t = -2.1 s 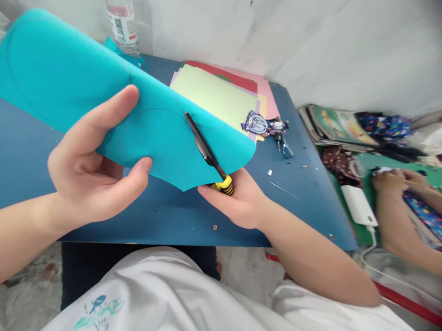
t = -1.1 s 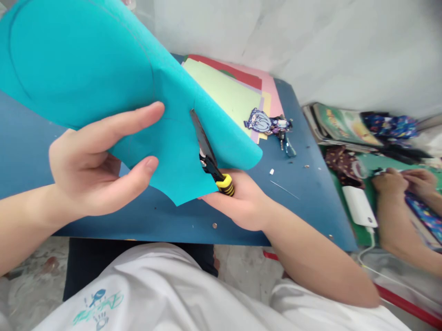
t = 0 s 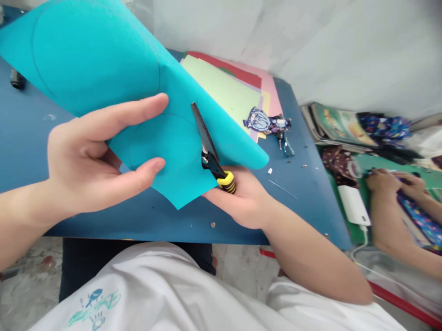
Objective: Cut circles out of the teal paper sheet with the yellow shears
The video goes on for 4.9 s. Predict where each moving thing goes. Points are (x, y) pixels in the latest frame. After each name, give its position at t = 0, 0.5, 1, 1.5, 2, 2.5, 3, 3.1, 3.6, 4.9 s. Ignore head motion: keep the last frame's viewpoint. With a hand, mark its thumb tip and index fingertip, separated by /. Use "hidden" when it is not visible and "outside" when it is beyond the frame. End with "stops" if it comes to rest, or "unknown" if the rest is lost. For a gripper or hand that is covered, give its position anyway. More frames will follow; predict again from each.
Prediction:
teal paper sheet with drawn circles: (138, 90) (138, 87) (141, 87) (133, 80) (103, 63) (144, 78) (152, 90) (148, 86) (151, 87) (157, 94)
yellow and black shears: (215, 166) (215, 166) (214, 166) (215, 163) (218, 165) (210, 172) (205, 173) stops
left hand: (164, 189)/(158, 106) (162, 188)/(159, 96) (158, 188)/(166, 95) (164, 188)/(171, 92) (95, 166)/(67, 23) (159, 144)/(148, 89) (170, 160)/(161, 107) (169, 163)/(162, 109) (162, 182)/(172, 110) (174, 157)/(167, 117)
right hand: (191, 190)/(194, 190) (191, 186)/(196, 191) (195, 186)/(200, 189) (192, 190)/(205, 191) (204, 195)/(200, 187) (201, 205)/(199, 192) (191, 210)/(194, 197) (190, 209)/(195, 198) (191, 204)/(197, 199) (191, 201)/(194, 194)

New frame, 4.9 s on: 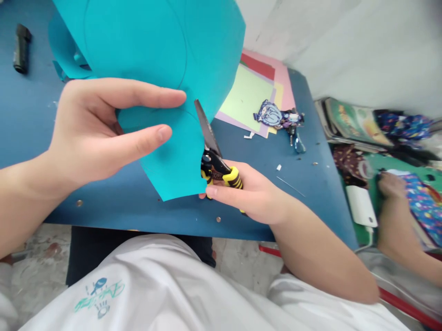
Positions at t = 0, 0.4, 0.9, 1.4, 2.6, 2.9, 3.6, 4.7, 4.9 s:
teal paper sheet with drawn circles: (169, 72) (176, 74) (174, 66) (167, 64) (171, 64) (177, 64) (168, 57) (169, 61) (170, 64)
left hand: (185, 145)/(178, 101) (183, 143)/(174, 102) (180, 142)/(172, 102) (165, 135)/(169, 103) (175, 137)/(171, 96) (182, 143)/(173, 96) (172, 152)/(171, 89) (178, 150)/(173, 91) (178, 145)/(174, 94)
right hand: (198, 194)/(200, 187) (197, 200)/(200, 194) (197, 196)/(206, 198) (194, 198)/(205, 199) (196, 188)/(209, 195) (197, 187)/(210, 194) (198, 187)/(217, 192) (201, 185)/(217, 194) (200, 188)/(209, 190)

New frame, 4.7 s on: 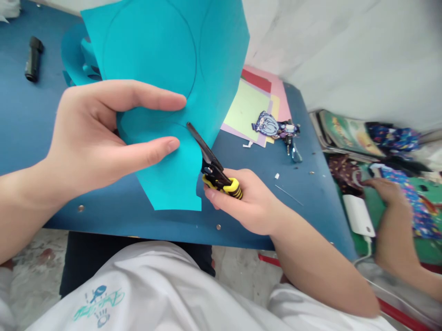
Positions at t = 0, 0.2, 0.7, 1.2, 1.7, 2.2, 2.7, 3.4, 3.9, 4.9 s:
teal paper sheet with drawn circles: (176, 78) (177, 80) (192, 98) (193, 100) (198, 101) (204, 102) (195, 107) (201, 115) stops
left hand: (182, 158)/(179, 103) (181, 153)/(178, 106) (181, 168)/(188, 120) (183, 175)/(188, 121) (182, 177)/(188, 106) (183, 167)/(188, 109) (180, 165)/(195, 118) (178, 169)/(195, 123) (175, 169)/(193, 122) (177, 172)/(192, 120)
right hand: (202, 191)/(218, 201) (201, 194)/(210, 197) (197, 199)/(209, 198) (195, 199)/(206, 200) (197, 195)/(211, 201) (200, 192)/(215, 197) (198, 196)/(210, 201) (200, 198)/(212, 200) (200, 198)/(210, 200) (198, 201)/(213, 203)

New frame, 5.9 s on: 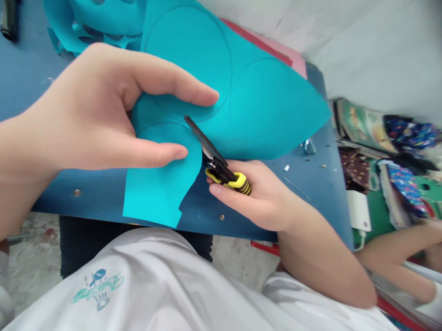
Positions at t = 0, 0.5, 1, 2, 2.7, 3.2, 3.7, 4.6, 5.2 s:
teal paper sheet with drawn circles: (218, 92) (214, 97) (212, 120) (220, 110) (218, 115) (219, 129) (230, 149) (224, 139) (222, 143)
left hand: (190, 155)/(208, 98) (193, 154)/(210, 100) (183, 153)/(207, 112) (190, 147)/(209, 106) (186, 148)/(209, 116) (185, 154)/(211, 128) (176, 157)/(206, 145) (180, 146)/(201, 132) (180, 148)/(199, 137)
right hand: (204, 190)/(224, 194) (205, 192)/(225, 196) (205, 195)/(231, 200) (206, 185)/(221, 192) (202, 190)/(214, 191) (200, 191)/(215, 193) (204, 199)/(212, 199) (206, 194)/(210, 194) (206, 196)/(213, 199)

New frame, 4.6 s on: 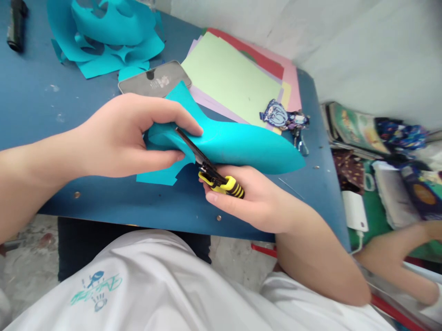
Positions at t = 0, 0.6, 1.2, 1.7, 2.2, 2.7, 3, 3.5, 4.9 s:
teal paper sheet with drawn circles: (218, 143) (216, 146) (222, 152) (220, 153) (223, 153) stops
left hand: (177, 149)/(197, 136) (177, 151)/(195, 141) (176, 157)/(195, 152) (174, 158)/(194, 154) stops
right hand: (202, 194)/(207, 194) (202, 196)/(210, 199) (202, 199)/(208, 199) (201, 200)/(204, 200) (202, 206)/(202, 200) (201, 203)/(203, 200) (202, 203)/(203, 200) (201, 204)/(202, 200) (201, 204)/(192, 191)

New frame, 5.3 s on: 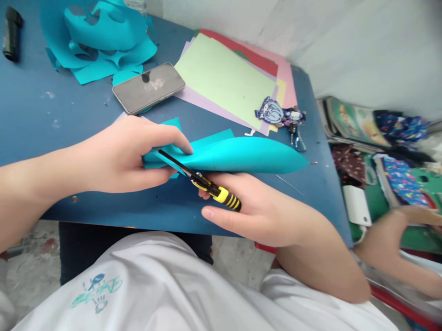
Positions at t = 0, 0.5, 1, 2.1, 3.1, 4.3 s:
teal paper sheet with drawn circles: (218, 154) (219, 154) (218, 155) (222, 156) (223, 155) (206, 134)
left hand: (167, 165)/(186, 158) (165, 166)/(185, 159) (167, 166)/(186, 160) (168, 167)/(186, 161) (171, 166)/(186, 160) (183, 169)/(188, 130)
right hand: (198, 210)/(183, 190) (196, 210)/(182, 189) (198, 213)/(189, 195) (197, 212)/(184, 190) (198, 212)/(184, 190) (197, 215)/(201, 212)

